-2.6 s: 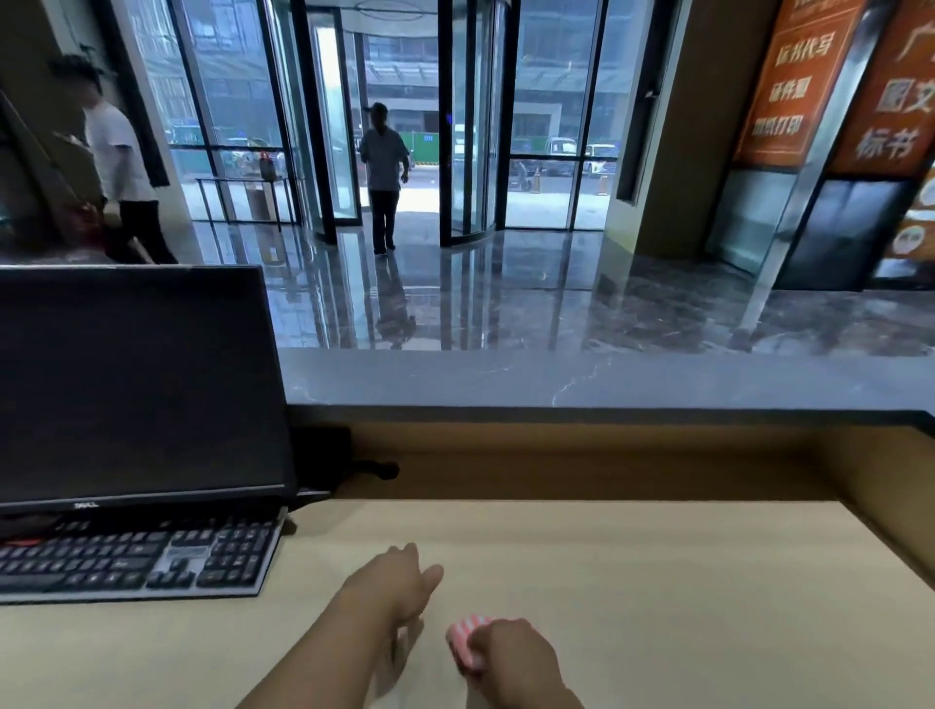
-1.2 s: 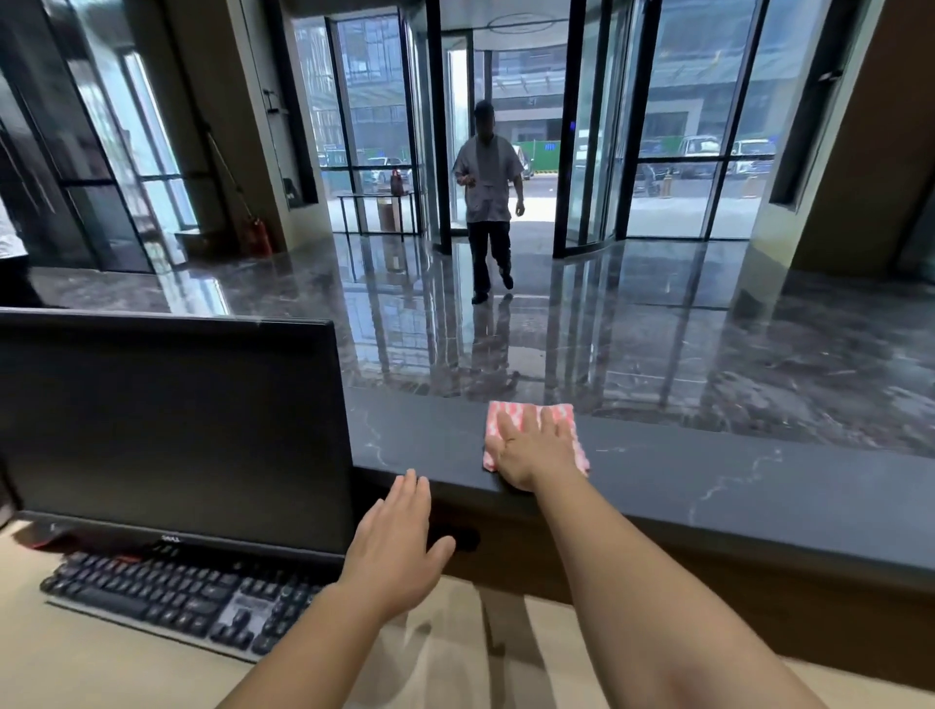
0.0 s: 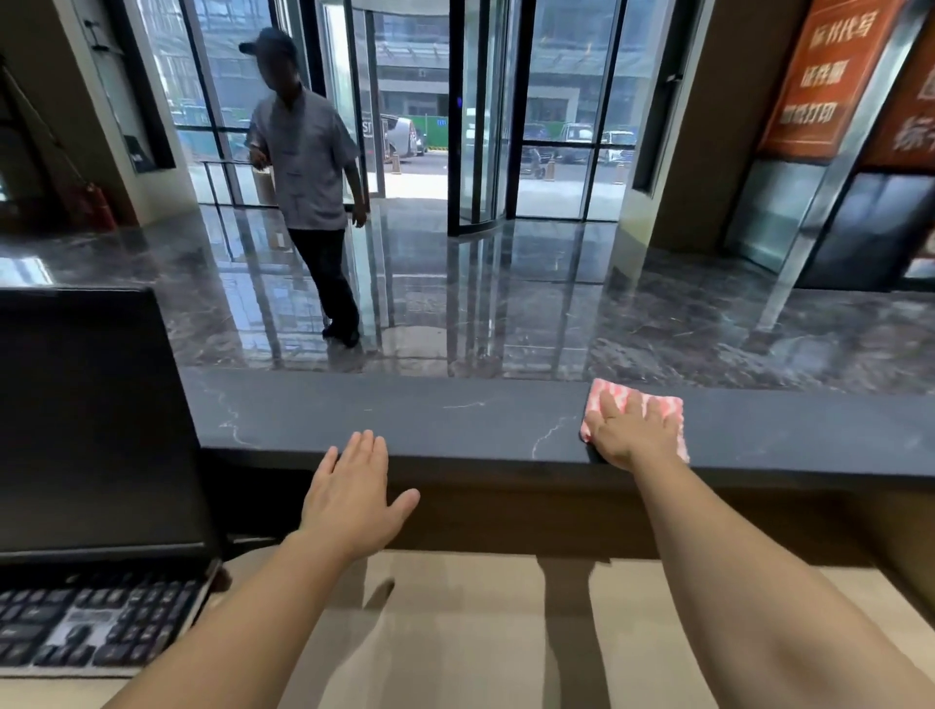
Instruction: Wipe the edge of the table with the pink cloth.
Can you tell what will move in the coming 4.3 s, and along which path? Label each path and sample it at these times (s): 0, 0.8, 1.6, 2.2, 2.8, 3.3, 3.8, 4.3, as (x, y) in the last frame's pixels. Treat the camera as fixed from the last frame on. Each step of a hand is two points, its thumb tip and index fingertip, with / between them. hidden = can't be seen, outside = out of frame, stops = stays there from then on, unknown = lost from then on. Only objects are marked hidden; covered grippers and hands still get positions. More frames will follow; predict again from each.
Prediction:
pink and white striped cloth: (636, 418) (316, 432) (609, 443) (487, 442) (404, 439) (607, 427) (811, 408) (793, 414)
left hand: (416, 476)/(379, 421) (299, 524)/(270, 447) (579, 532)/(583, 451) (428, 527)/(429, 450) (359, 516)/(359, 442) (580, 481)/(577, 414) (729, 460)/(682, 419) (723, 466)/(671, 424)
right hand: (594, 412)/(605, 384) (300, 470)/(269, 423) (595, 476)/(571, 420) (466, 473)/(444, 413) (371, 465)/(364, 419) (599, 439)/(573, 413) (791, 411)/(777, 387) (766, 411)/(754, 384)

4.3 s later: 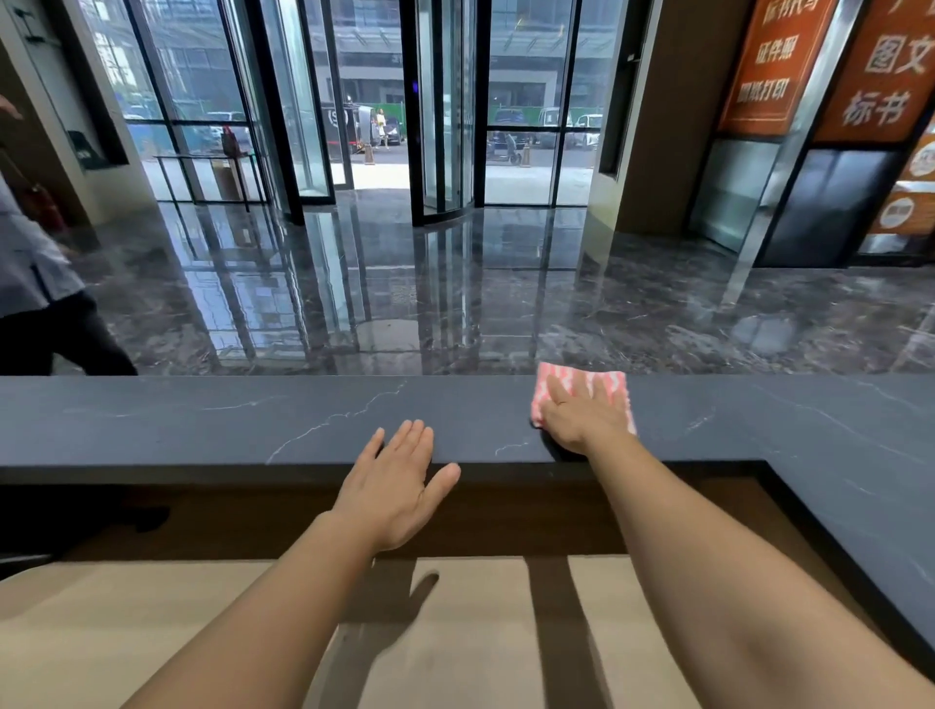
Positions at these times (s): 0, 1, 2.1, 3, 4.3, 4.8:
pink and white striped cloth: (581, 399) (631, 446) (428, 454) (698, 436) (700, 424) (867, 443)
left hand: (453, 460)/(432, 417) (502, 505)/(475, 435) (381, 521)/(366, 444) (659, 493)/(611, 430) (742, 471)/(667, 427) (836, 507)/(729, 442)
right hand: (551, 398)/(553, 369) (603, 449)/(598, 409) (400, 487)/(389, 412) (671, 456)/(658, 402) (677, 440)/(659, 400) (827, 441)/(814, 408)

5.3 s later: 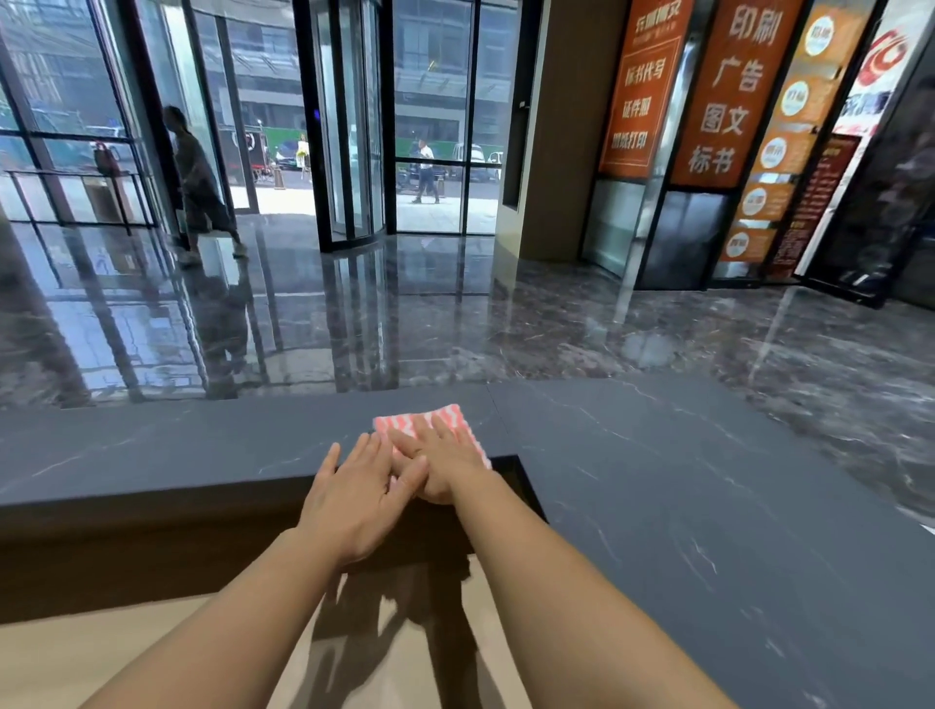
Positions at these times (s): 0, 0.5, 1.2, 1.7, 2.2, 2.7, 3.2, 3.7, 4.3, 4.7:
pink and white striped cloth: (430, 437) (583, 444) (537, 418) (623, 390) (572, 410) (676, 386) (675, 403) (678, 419) (750, 439) (680, 473)
left hand: (425, 461)/(401, 427) (478, 478)/(448, 452) (545, 461)/(530, 421) (562, 448)/(546, 468) (579, 452)/(545, 444) (633, 445)/(615, 461) (638, 449)/(618, 461) (651, 460)/(631, 477) (681, 484)/(656, 496) (698, 510)/(656, 521)
right hand: (393, 472)/(386, 425) (557, 447)/(555, 420) (514, 430)/(503, 403) (607, 395)/(593, 374) (553, 425)/(539, 391) (657, 395)/(644, 371) (654, 414)/(642, 383) (658, 426)/(641, 397) (722, 452)/(710, 414) (657, 493)/(634, 449)

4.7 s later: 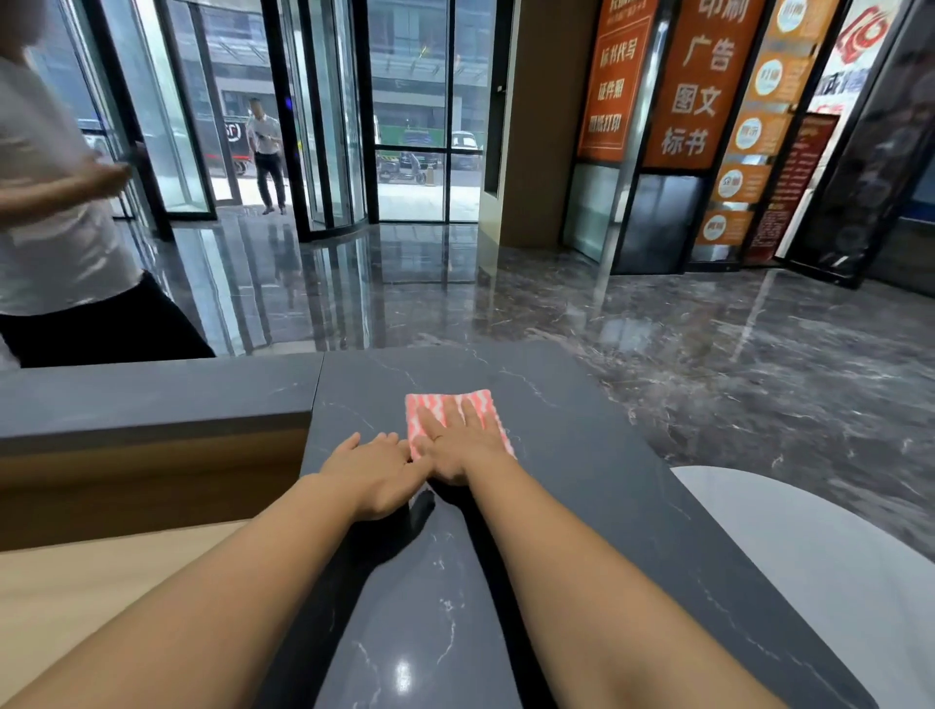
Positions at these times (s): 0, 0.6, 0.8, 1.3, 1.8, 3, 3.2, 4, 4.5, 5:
pink and white striped cloth: (457, 424) (600, 413) (587, 424) (465, 461) (629, 453) (545, 470) (595, 454) (559, 514) (659, 510) (567, 547)
left hand: (428, 450)/(414, 465) (440, 492)/(408, 471) (440, 495)/(409, 462) (445, 541)/(418, 483) (451, 548)/(415, 488) (480, 571)/(443, 499) (484, 565)/(443, 506) (475, 556)/(442, 515) (503, 575)/(465, 543) (495, 596)/(499, 552)
right hand: (425, 442)/(422, 403) (571, 416)/(573, 389) (552, 431)/(557, 397) (429, 478)/(430, 430) (595, 455)/(597, 421) (512, 478)/(510, 439) (563, 460)/(559, 425) (524, 530)/(508, 481) (622, 519)/(610, 472) (528, 570)/(512, 509)

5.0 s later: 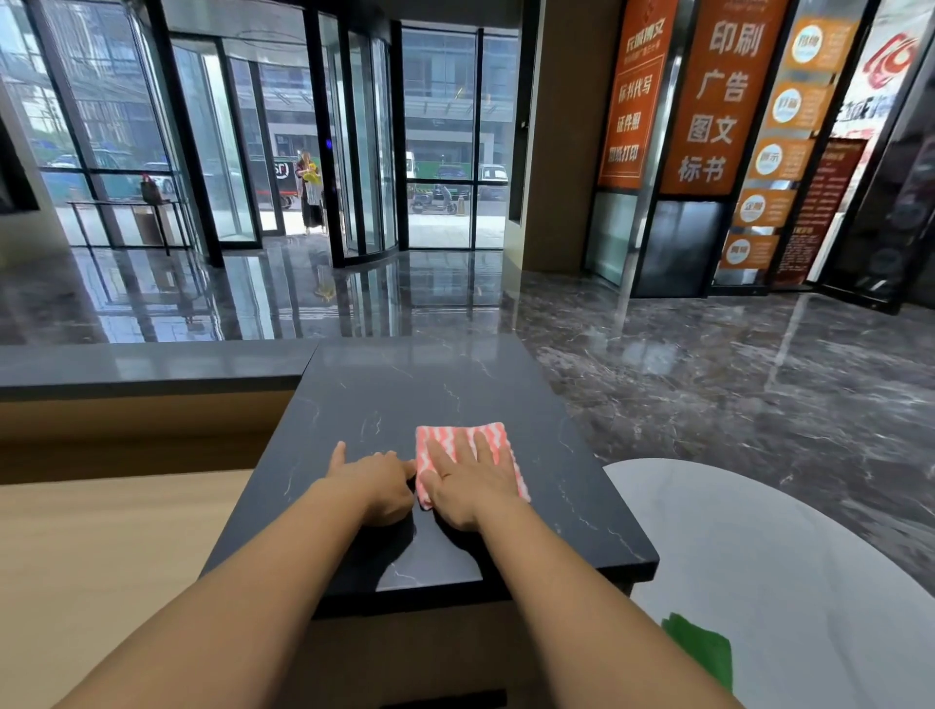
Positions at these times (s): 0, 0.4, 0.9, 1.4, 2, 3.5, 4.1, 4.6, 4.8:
pink and white striped cloth: (467, 460) (549, 446) (547, 462) (459, 484) (590, 481) (413, 530) (456, 445) (436, 380) (390, 369)
left hand: (406, 484)/(420, 465) (399, 484)/(410, 461) (403, 484)/(411, 459) (370, 502)/(388, 479) (375, 507)/(392, 478) (250, 522)/(290, 503) (255, 475)/(284, 448) (286, 421)/(312, 404) (285, 413)/(293, 404)
right hand: (432, 469)/(432, 434) (518, 451)/(517, 422) (508, 461)/(517, 429) (418, 489)/(423, 449) (557, 480)/(563, 447) (368, 548)/(392, 478) (424, 447)/(436, 416) (410, 387)/(420, 359) (364, 374)/(371, 349)

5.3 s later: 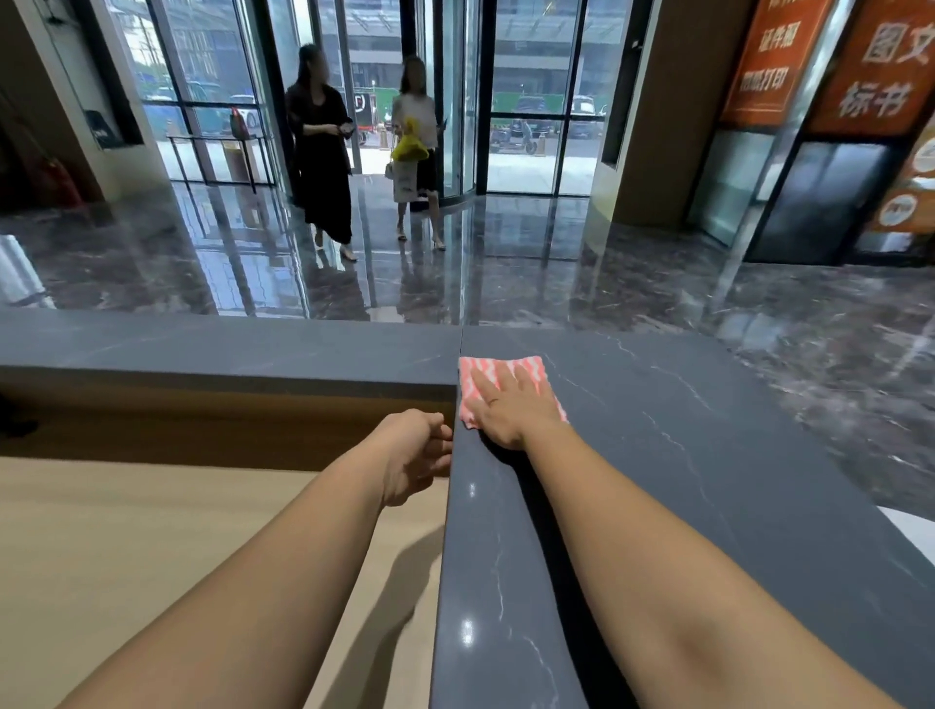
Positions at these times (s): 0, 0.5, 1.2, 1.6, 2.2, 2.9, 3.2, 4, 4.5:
pink and white striped cloth: (507, 392) (581, 414) (553, 423) (621, 436) (485, 459) (644, 476) (519, 502) (702, 530) (586, 559)
left hand: (439, 424)/(464, 442) (445, 451)/(461, 453) (427, 433)/(461, 448) (421, 438)/(437, 453) (406, 452)/(455, 469) (402, 469)/(448, 497) (391, 494)/(449, 524) (390, 524)/(438, 536) (364, 588)/(425, 593)
right hand: (476, 396)/(477, 364) (546, 418)/(557, 376) (516, 428)/(523, 391) (575, 434)/(587, 400) (432, 471)/(448, 428) (586, 475)/(608, 434) (465, 502)/(485, 450) (648, 535)/(654, 482) (522, 579)/(541, 498)

